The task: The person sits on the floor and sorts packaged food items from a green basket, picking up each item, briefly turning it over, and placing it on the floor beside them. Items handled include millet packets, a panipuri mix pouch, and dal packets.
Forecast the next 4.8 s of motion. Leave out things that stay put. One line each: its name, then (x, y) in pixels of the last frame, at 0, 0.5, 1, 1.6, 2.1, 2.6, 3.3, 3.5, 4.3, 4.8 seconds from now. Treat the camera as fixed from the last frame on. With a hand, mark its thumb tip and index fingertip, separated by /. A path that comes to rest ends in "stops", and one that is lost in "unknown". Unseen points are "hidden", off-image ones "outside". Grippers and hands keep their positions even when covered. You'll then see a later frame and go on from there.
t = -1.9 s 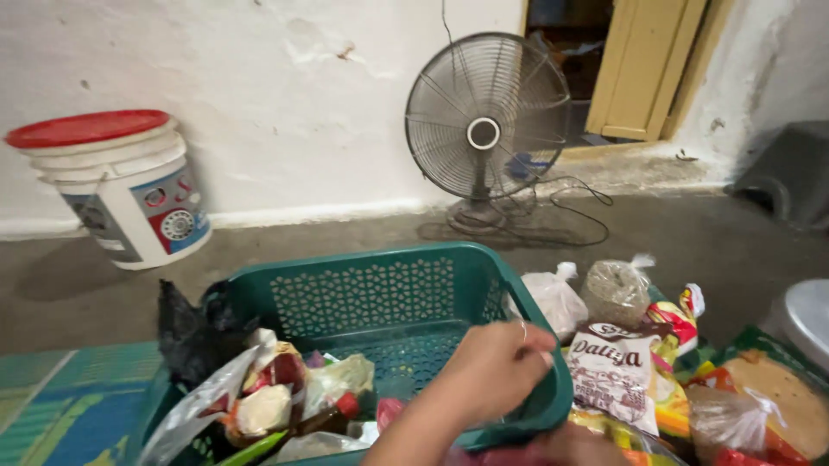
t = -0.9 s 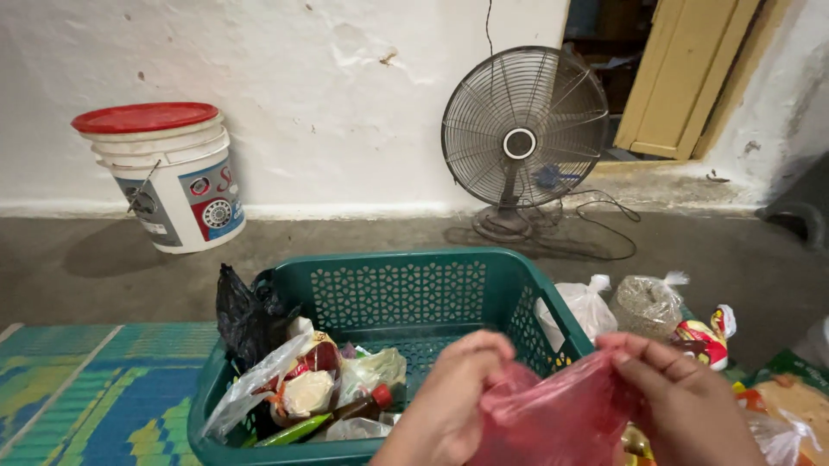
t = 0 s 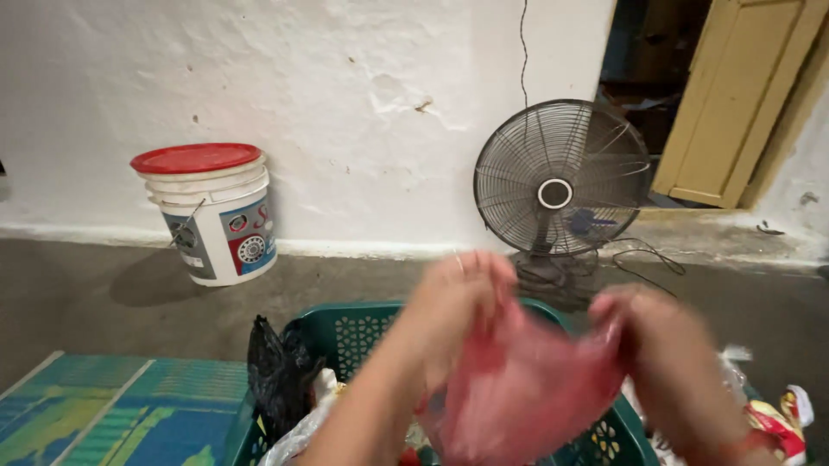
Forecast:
red translucent plastic bag: (525, 386) (440, 415) (448, 413) (456, 411) (443, 403) (454, 397) (457, 389) (458, 381) (465, 377) (471, 380)
maroon and white SSD Daliya packet: hidden hidden hidden (474, 456) (478, 457) (482, 457) (482, 451) (479, 447) (497, 441) (500, 440)
right hand: (617, 311)/(598, 312) (482, 406)/(475, 419) (500, 439)/(501, 438) (484, 372)/(478, 365) unknown

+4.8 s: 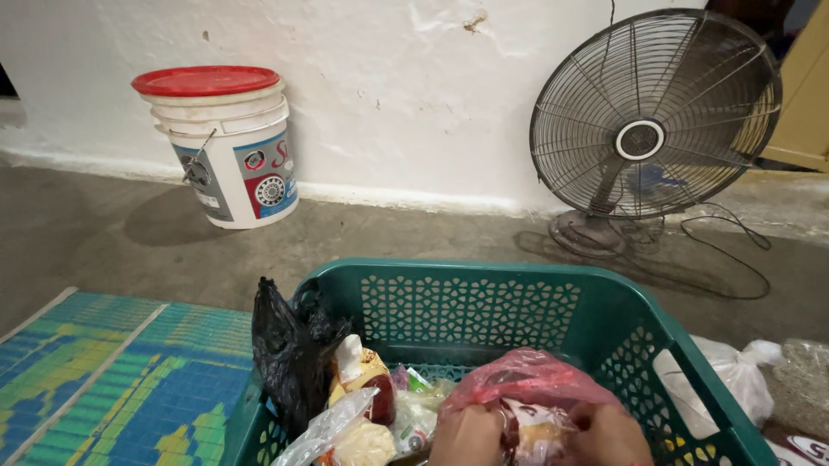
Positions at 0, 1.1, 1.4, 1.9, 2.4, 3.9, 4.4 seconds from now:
red translucent plastic bag: (531, 386) (539, 359) stops
maroon and white SSD Daliya packet: (539, 432) (529, 431) (535, 406) (525, 403) (520, 400) (506, 384) (493, 379)
left hand: (495, 429)/(497, 418) (518, 396)/(521, 383) (524, 389)/(498, 355) (496, 355)/(504, 344) (482, 345)/(493, 342) (551, 394)/(494, 327) (477, 358)/(500, 338)
right hand: (567, 436)/(575, 421) (539, 405)/(531, 395) (566, 381)/(553, 374) (578, 390)/(558, 365) (546, 448)/(545, 433) (513, 433)/(516, 389) (525, 387)/(523, 360)

